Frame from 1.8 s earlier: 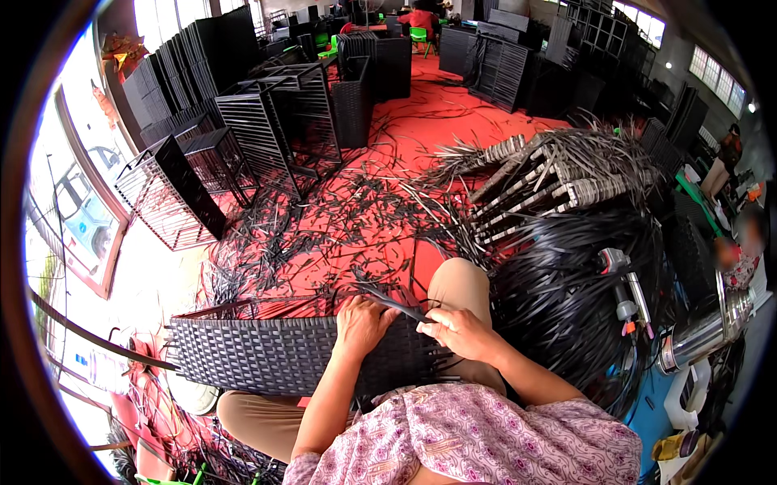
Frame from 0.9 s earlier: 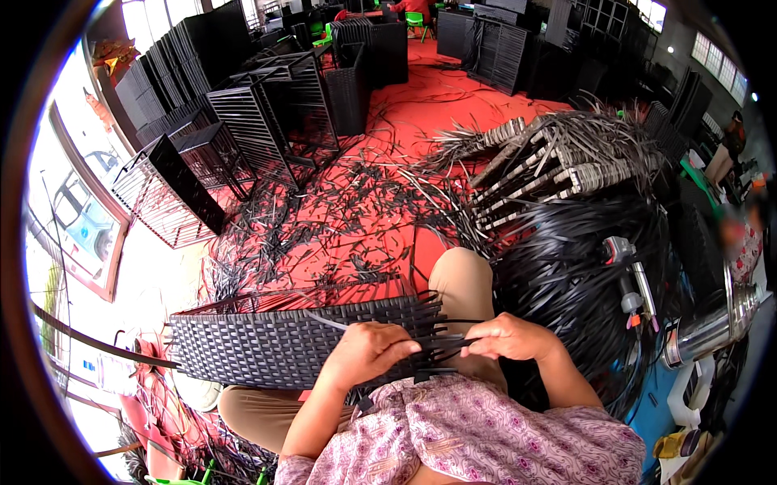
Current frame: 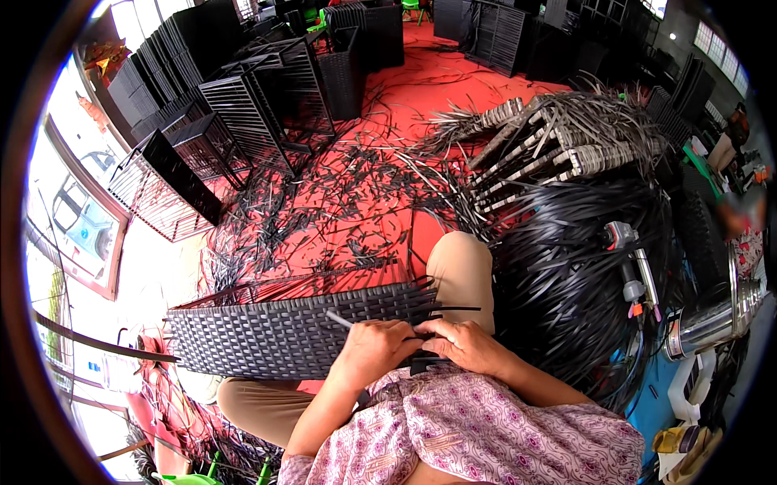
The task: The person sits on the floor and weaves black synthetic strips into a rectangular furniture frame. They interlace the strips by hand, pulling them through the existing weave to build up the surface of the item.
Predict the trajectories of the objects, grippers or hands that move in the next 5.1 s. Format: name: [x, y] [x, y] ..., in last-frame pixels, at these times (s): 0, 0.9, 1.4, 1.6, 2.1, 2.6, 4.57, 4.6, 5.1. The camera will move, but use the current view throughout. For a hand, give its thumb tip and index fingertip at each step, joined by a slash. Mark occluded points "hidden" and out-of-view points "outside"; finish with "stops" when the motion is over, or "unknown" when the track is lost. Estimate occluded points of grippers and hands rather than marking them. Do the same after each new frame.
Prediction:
black wicker furniture frame: [300, 327] [304, 326] [304, 325] [304, 325] [302, 326] [299, 332] [318, 310] [318, 308] [326, 304]
short flat black weaving strip: [342, 321] hidden hidden hidden hidden hidden [425, 276] stops
long black synthetic strip: [420, 332] [421, 332] [422, 332] [422, 332] [417, 330] [417, 336] hidden hidden [419, 283]
left hand: [418, 343]/[406, 339] [404, 333]/[400, 329] [410, 333]/[410, 329] [411, 334]/[413, 329] [404, 333]/[398, 331] [404, 341]/[399, 339] [382, 301]/[369, 289] [382, 301]/[369, 289] [409, 279]/[406, 280]
right hand: [424, 348]/[422, 329] [435, 342]/[436, 333] [429, 342]/[432, 331] [427, 341]/[430, 332] [427, 339]/[430, 330] [427, 341]/[428, 334] [428, 281]/[427, 281] [427, 281]/[427, 280] [433, 278]/[422, 263]

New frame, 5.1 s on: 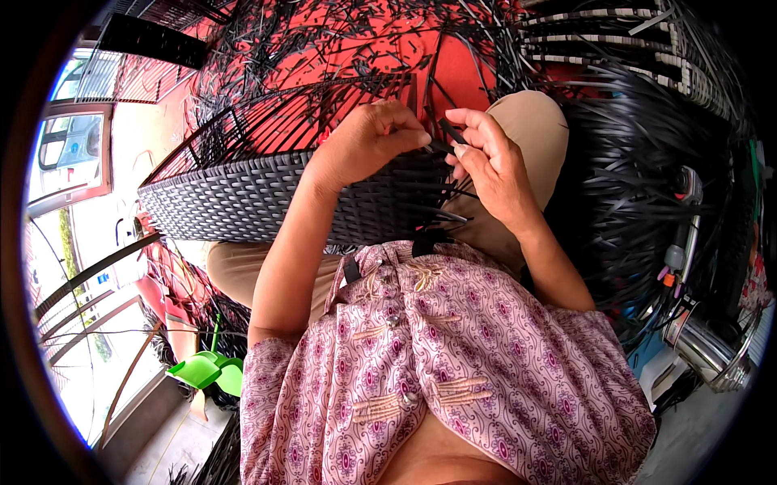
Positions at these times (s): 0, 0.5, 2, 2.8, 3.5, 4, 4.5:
black wicker furniture frame: [297, 172] [312, 173] [307, 183] [309, 181] [315, 186] stops
short flat black weaving strip: [454, 133] [448, 115] [518, 138] stops
long black synthetic strip: [438, 147] [427, 127] [499, 130] stops
left hand: [424, 138]/[419, 138] [397, 114]/[406, 111] [387, 118]/[390, 110] stops
right hand: [461, 144]/[449, 117] [447, 125]/[447, 112] [516, 145]/[522, 133] stops

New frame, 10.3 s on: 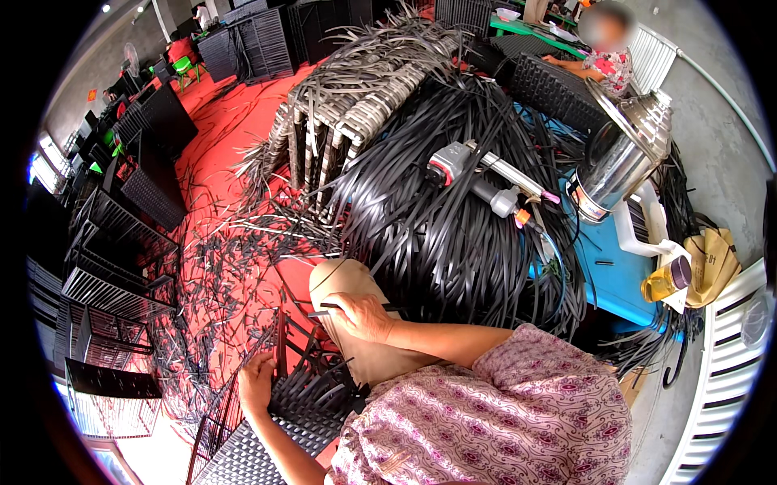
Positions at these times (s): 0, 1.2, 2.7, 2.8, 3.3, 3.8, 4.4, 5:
black wicker furniture frame: [277, 429] [276, 429] [276, 429] [277, 429] [285, 436] [270, 438] [263, 440] [272, 432]
short flat black weaving strip: [330, 306] [331, 305] [330, 306] [330, 305] [335, 300] [340, 295] [334, 324] [315, 334]
long black synthetic strip: [318, 314] [317, 313] [317, 314] [317, 314] [323, 312] [329, 310] [322, 336] [302, 348]
left hand: [270, 363]/[270, 357] [271, 363]/[270, 357] [272, 363]/[272, 359] [272, 363]/[272, 359] [272, 361]/[273, 357] [277, 349]/[279, 343] [280, 355]/[283, 352] [277, 362]/[279, 356]
right hand: [334, 311]/[329, 301] [334, 310]/[330, 301] [334, 309]/[329, 301] [334, 309]/[329, 301] [334, 311]/[329, 297] [347, 304]/[342, 291] [332, 335]/[327, 326] [319, 340]/[314, 329]

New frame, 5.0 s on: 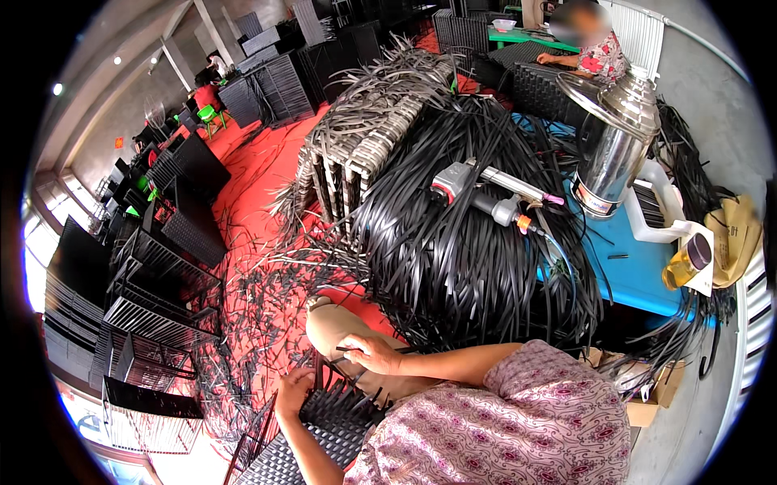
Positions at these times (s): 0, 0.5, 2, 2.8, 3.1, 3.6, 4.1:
black wicker furniture frame: [303, 439] [306, 434] [306, 415] [298, 419] [291, 418] stops
short flat black weaving strip: [345, 348] [353, 345] [364, 328] [343, 327] [334, 344] [337, 344] [339, 354]
long black synthetic strip: [333, 361] [340, 358] [352, 340] [339, 347] [332, 362] stops
left hand: [311, 376]/[314, 371] [315, 372]/[319, 369] [320, 358]/[325, 364] [318, 363]/[325, 364] [314, 366]/[323, 363] [316, 371]/[324, 364] [320, 370]/[321, 360]
right hand: [348, 354]/[344, 344] [353, 350]/[349, 340] [363, 333]/[358, 328] [343, 334]/[342, 329] [336, 350]/[334, 345] [338, 350]/[335, 344] [341, 358]/[341, 354]

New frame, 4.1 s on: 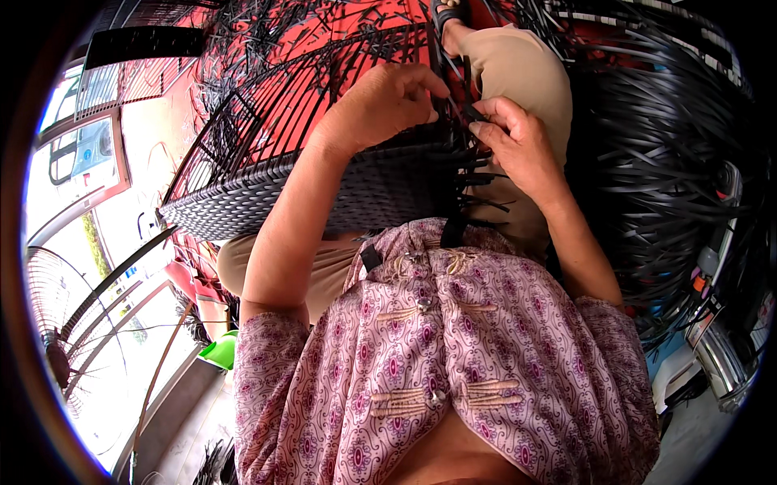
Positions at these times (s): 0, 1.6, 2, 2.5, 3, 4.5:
short flat black weaving strip: [474, 114] [494, 102] [510, 100] [484, 103] [472, 102] [483, 101]
long black synthetic strip: [456, 115] [469, 123] [479, 122] [457, 122] [451, 122] [464, 122]
left hand: [429, 112]/[441, 97] [349, 131]/[361, 120] [329, 134]/[333, 128] [305, 135]/[314, 124] [291, 140]/[299, 134] [252, 156]/[259, 143]
right hand: [473, 125]/[474, 115] [486, 116]/[488, 113] [499, 114]/[500, 116] [476, 116]/[478, 117] [462, 116]/[467, 114] [476, 112]/[483, 115]

